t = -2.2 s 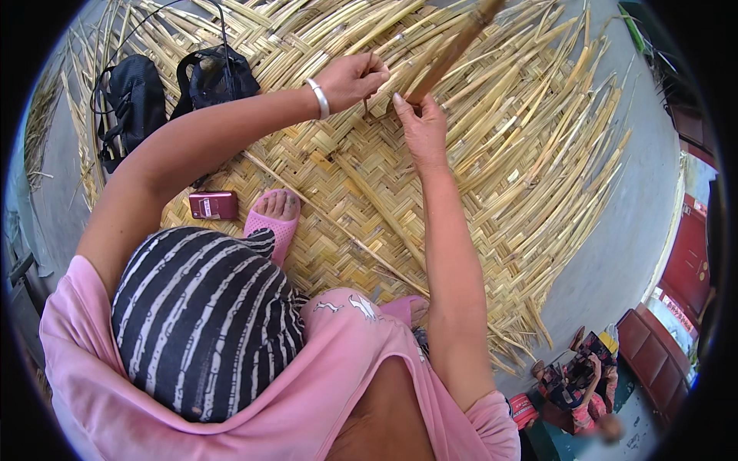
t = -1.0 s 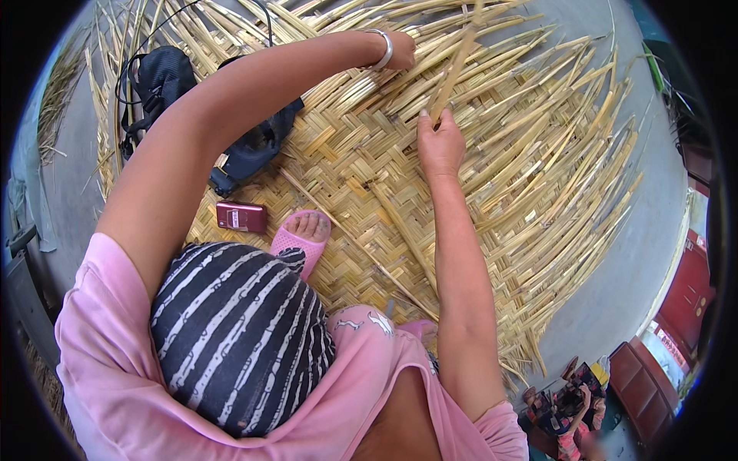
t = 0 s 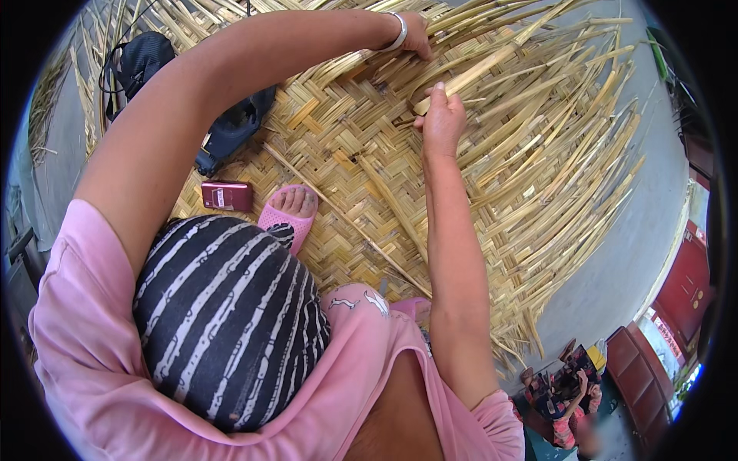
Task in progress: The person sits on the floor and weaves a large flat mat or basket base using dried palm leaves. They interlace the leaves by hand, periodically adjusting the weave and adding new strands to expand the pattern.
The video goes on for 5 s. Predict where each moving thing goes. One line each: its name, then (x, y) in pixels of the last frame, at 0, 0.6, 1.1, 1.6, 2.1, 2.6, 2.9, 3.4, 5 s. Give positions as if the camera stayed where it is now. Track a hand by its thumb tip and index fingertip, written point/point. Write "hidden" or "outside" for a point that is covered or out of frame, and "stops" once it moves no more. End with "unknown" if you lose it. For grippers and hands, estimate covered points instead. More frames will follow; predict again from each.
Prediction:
wide dried palm leaf strip: (484, 66) (490, 61) (484, 24) outside outside outside outside outside outside
left hand: (430, 60)/(424, 44) (452, 50)/(442, 45) (481, 33)/(464, 38) outside (326, 21)/(331, 10) (308, 4)/(302, 3) outside outside (374, 17)/(364, 8)
right hand: (439, 84)/(426, 97) (436, 80)/(427, 97) (410, 93)/(419, 74) (406, 93)/(411, 79) (396, 113)/(404, 88) (397, 119)/(399, 92) (390, 78)/(392, 72) (338, 30)/(354, 32) (374, 26)/(379, 31)

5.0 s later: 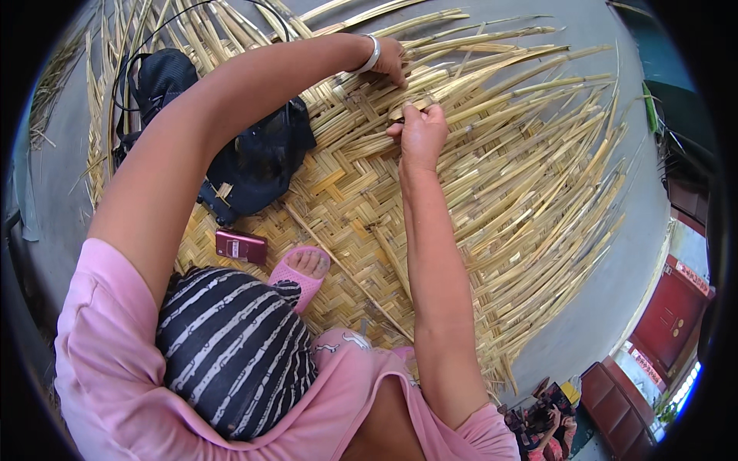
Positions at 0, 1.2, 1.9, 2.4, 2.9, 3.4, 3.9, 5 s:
wide dried palm leaf strip: (473, 78) (347, 47) (327, 33) (347, 19) (415, 32) (329, 16) (319, 32) (329, 45)
left hand: (405, 88)/(395, 74) (346, 48)/(351, 39) (308, 14)/(310, 15) outside/(341, 12) (379, 15)/(369, 27) (343, 4)/(346, 1) (320, 19)/(307, 12) (333, 50)/(329, 34)
right hand: (407, 103)/(410, 107) (387, 110)/(391, 94) (368, 80)/(374, 77) (342, 50)/(357, 54) (366, 50)/(368, 59) (354, 60)/(357, 54) (352, 93)/(354, 70) (351, 96)/(351, 73)

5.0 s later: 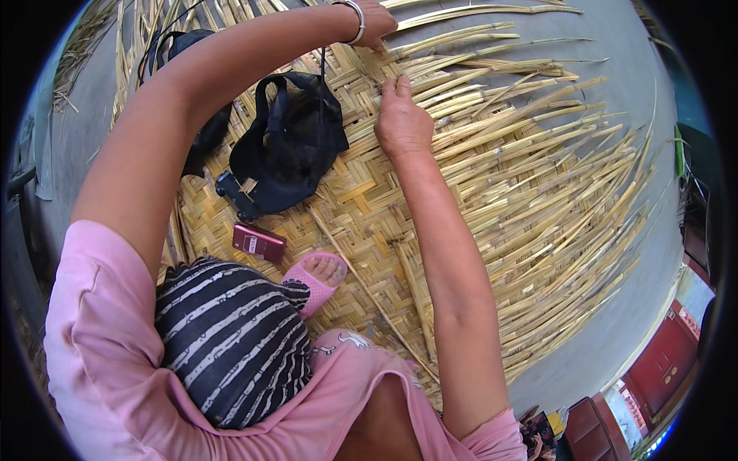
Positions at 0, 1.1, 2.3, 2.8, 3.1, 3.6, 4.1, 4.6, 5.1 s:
thin pale palm leaf strip: (371, 300) (371, 300) (371, 300) (371, 300) (371, 300) (371, 300) (370, 331) (377, 342) (379, 318)
yellowish palm leaf strip: (417, 297) (417, 297) (417, 297) (417, 297) (417, 297) (417, 297) (417, 297) (422, 322) (418, 306)
left hand: (378, 55)/(375, 37) (395, 154)/(408, 93) (402, 150)/(413, 90) (402, 149)/(413, 92) (402, 154)/(407, 92) (363, 262)/(374, 251) (350, 296)/(352, 287) (355, 300)/(360, 292) (395, 272)/(416, 268)
right hand: (392, 107)/(394, 81) (375, 242)/(376, 221) (459, 147)/(462, 144) (453, 150)/(454, 149) (455, 197)/(464, 189) (393, 325)/(394, 322) (400, 332)/(403, 330) (418, 351)/(418, 349) (424, 338)/(432, 331)

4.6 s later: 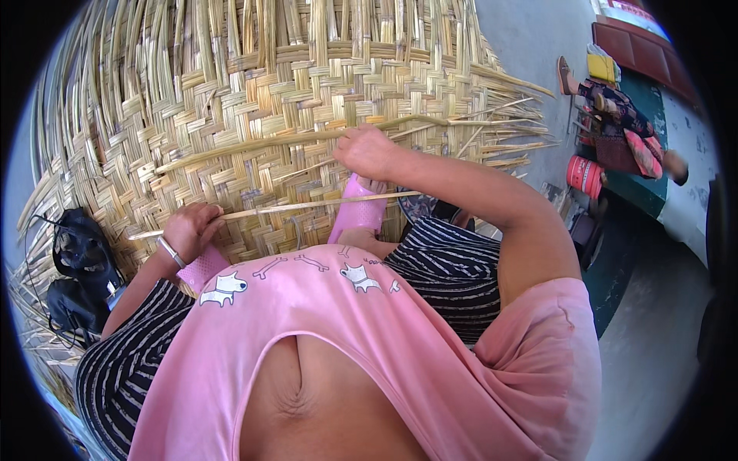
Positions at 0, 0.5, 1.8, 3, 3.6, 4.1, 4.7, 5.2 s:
thin pale palm leaf strip: (300, 205) (269, 187) hidden hidden hidden hidden hidden hidden
yellowish palm leaf strip: (334, 134) (301, 134) hidden hidden hidden hidden hidden hidden
left hand: (219, 221)/(215, 213) (190, 174)/(187, 151) (158, 350)/(163, 349) (147, 344)/(143, 354) (142, 341)/(147, 343) (137, 363)/(145, 365) (93, 341)/(104, 341) (89, 342)/(90, 348)
right hand: (346, 156)/(346, 155) (309, 148)/(300, 135) (230, 131)/(235, 122) (214, 139)/(225, 128) (212, 143)/(223, 134) (213, 137)/(227, 125) (219, 133)/(235, 123) (213, 137)/(228, 128)

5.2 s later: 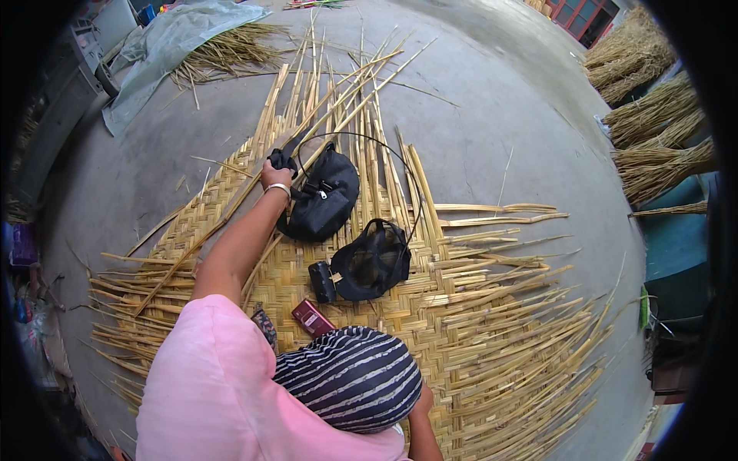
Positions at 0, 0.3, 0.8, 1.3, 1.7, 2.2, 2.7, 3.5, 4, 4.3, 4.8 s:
long dried palm leaf strip: hidden hidden hidden (265, 122) (265, 122) (271, 118) (269, 113) (280, 77) (305, 13) (346, 18) (405, 85)
left hand: (284, 170)/(276, 162) (314, 227)/(322, 209) (304, 184)/(298, 180) (275, 164)/(265, 160) (279, 142)/(276, 142) (281, 135)/(275, 138) (280, 135)/(274, 134) (291, 85)/(288, 87) (313, 7)/(319, 13) (350, 24)/(358, 28) (387, 99)/(386, 104)
right hand: (410, 379)/(412, 387) (408, 379)/(411, 386) (425, 372)/(426, 374) (428, 322)/(433, 323) (416, 298)/(421, 299) (413, 302)/(418, 303) (413, 303)/(417, 303) (410, 300)/(414, 301) (413, 296)/(417, 299) (414, 219)/(413, 226) (447, 91)/(432, 88)

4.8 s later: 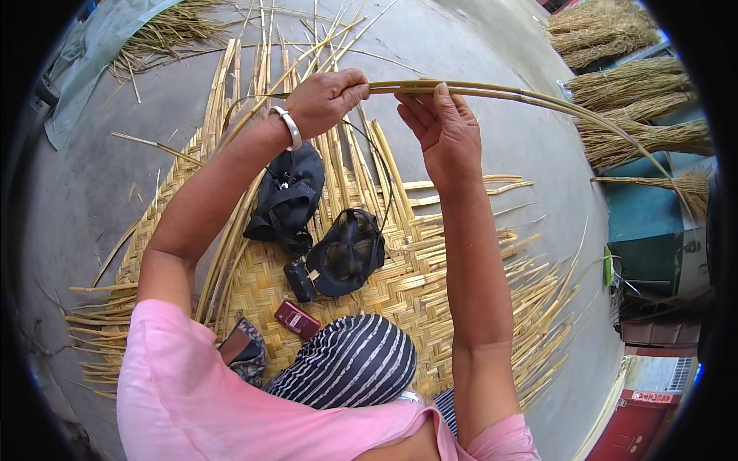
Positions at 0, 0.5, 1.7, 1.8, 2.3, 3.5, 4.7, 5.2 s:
long dried palm leaf strip: (404, 86) (424, 130) (537, 368) (537, 373) (530, 431) (522, 441) (513, 438) (509, 437)
left hand: (367, 89)/(363, 92) (374, 96)/(367, 98) (508, 337)/(499, 330) (510, 343)/(501, 336) (513, 389)/(511, 384) (511, 407)/(501, 399) (496, 391)/(487, 386) (491, 388)/(482, 381)
right hand: (443, 86)/(424, 80) (406, 117)/(401, 110) (522, 346)/(517, 346) (523, 352)/(518, 352) (531, 415)/(526, 410) (522, 426)/(522, 422) (512, 424)/(512, 421) (508, 421)/(508, 418)

